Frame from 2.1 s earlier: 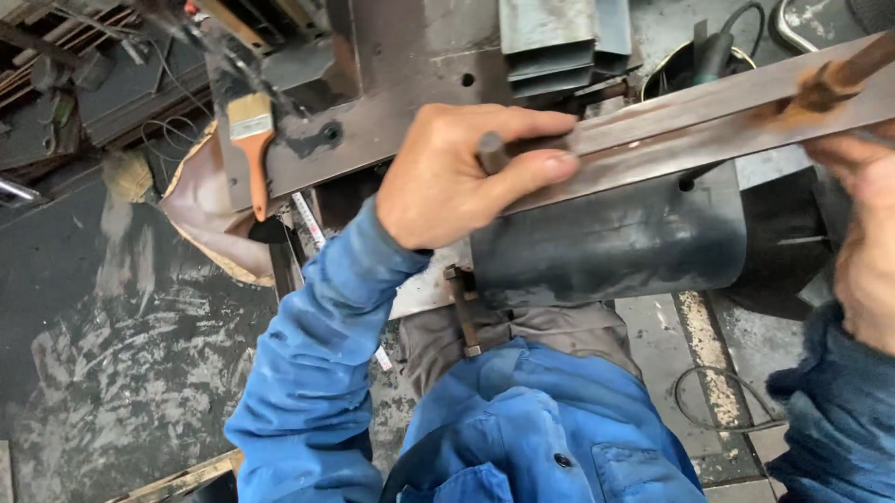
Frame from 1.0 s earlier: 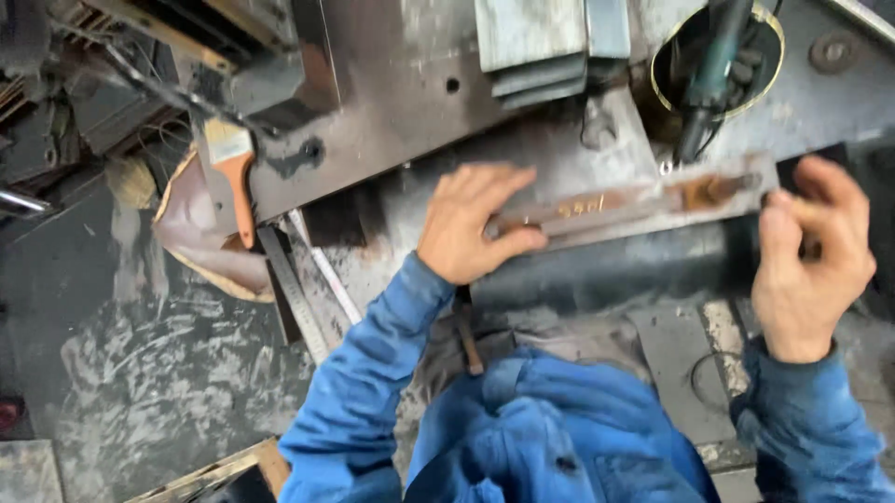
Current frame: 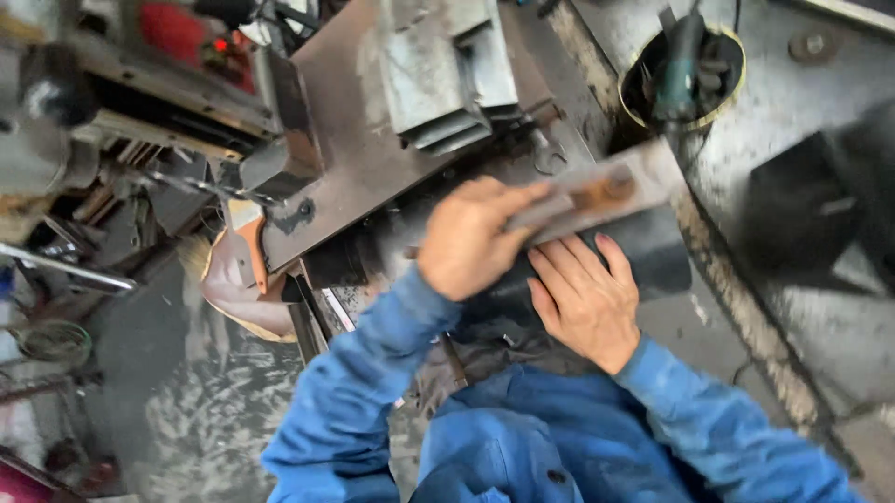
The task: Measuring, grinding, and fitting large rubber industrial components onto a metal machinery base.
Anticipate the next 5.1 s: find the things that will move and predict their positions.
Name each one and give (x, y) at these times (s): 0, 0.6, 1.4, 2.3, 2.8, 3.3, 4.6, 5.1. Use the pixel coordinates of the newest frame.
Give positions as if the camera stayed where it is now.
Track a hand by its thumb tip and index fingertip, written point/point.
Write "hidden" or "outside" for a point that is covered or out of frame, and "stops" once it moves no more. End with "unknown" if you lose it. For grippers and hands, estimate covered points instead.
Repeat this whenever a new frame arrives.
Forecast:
rusty metal jig plate with two pins: (566, 207) (227, 252) (236, 326) (299, 308) (316, 336) stops
black rubber fender with drilled holes: (587, 272) (526, 273) (548, 255) (551, 269) (449, 283) hidden (370, 487) (347, 448)
left hand: (533, 231)/(545, 188) (123, 346)/(62, 299) (231, 356)/(221, 352) (303, 326)/(286, 324) (442, 300)/(420, 289) (482, 273)/(453, 248) (372, 480)/(340, 479) (333, 463)/(310, 475)
right hand: (536, 280)/(533, 253) (531, 285)/(530, 262) (603, 274)/(613, 277) (627, 285)/(624, 269) unknown

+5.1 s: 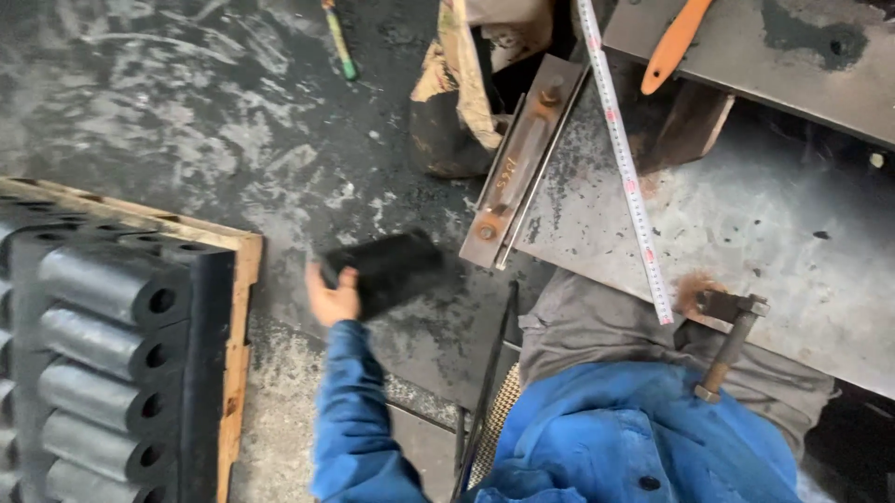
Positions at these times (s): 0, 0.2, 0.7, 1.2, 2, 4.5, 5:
black rubber fender with drilled holes: (385, 272) (337, 198) stops
left hand: (351, 270)/(315, 259) (253, 216)/(253, 207) (480, 212)/(475, 194) (790, 164)/(744, 131) outside outside outside/(893, 338)

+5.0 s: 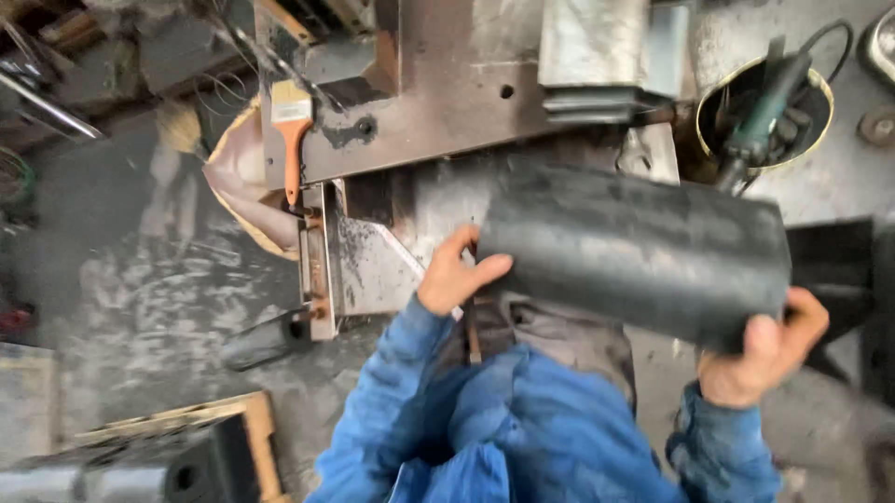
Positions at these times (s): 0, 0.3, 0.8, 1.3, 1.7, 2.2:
plain black rubber fender: (636, 258) (618, 272) (623, 217) (616, 223) stops
white measuring tape strip: (392, 245) (392, 245) (392, 245) (369, 230) (273, 264) (634, 191)
left hand: (508, 271)/(488, 256) (498, 279)/(497, 257) (495, 300)/(480, 259) (394, 254)/(387, 265) (345, 320)/(351, 317) (488, 245)/(483, 241)
right hand: (756, 338)/(773, 314) (702, 352)/(765, 301) (708, 260)/(786, 215) (374, 352)/(361, 290) (791, 175)/(818, 163) (787, 159)/(775, 136)

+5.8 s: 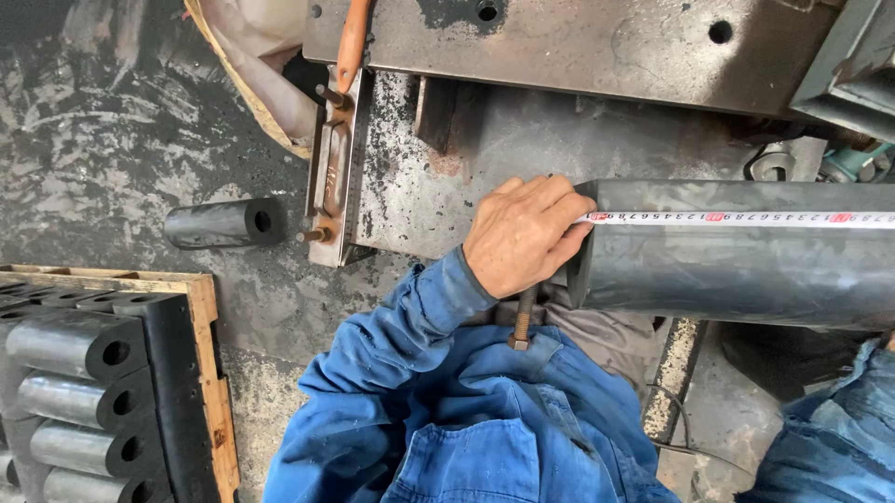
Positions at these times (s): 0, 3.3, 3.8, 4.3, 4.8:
plain black rubber fender: (748, 251) (748, 251) (748, 251) (762, 275) (748, 283)
white measuring tape strip: (741, 218) (755, 233) (761, 235) (744, 346) (754, 351)
left hand: (585, 230)/(587, 213) (585, 239)/(587, 220) (586, 241)/(589, 220) (568, 340)/(564, 334) (607, 360)/(607, 349)

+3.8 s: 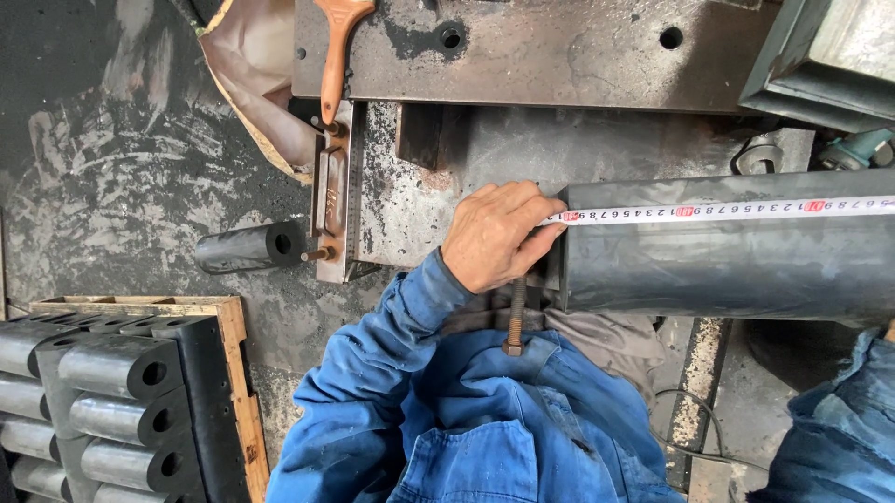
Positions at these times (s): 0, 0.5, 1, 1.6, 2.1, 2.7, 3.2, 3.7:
plain black rubber fender: (741, 246) (751, 255) (746, 268) (718, 273) (732, 280) (734, 284) (740, 297) (733, 286)
white measuring tape strip: (727, 211) (735, 328) (755, 335) (726, 363) (715, 135) (853, 283) (811, 319) (802, 324)
left hand: (560, 232)/(560, 211) (551, 331)/(547, 325) (590, 348)/(590, 338) (582, 355)/(586, 341) (573, 269)/(574, 264) (531, 293)/(532, 289) (552, 302)/(548, 305) (554, 306)/(552, 308)

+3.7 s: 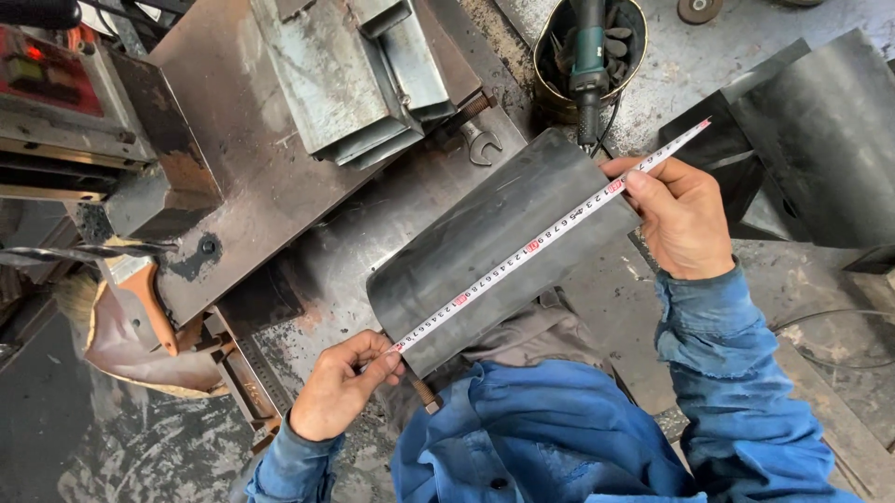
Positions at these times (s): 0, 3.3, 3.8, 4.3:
right hand: (632, 176)/(615, 166) (732, 149)/(740, 144) (721, 149)/(726, 144) (695, 168)/(686, 157)

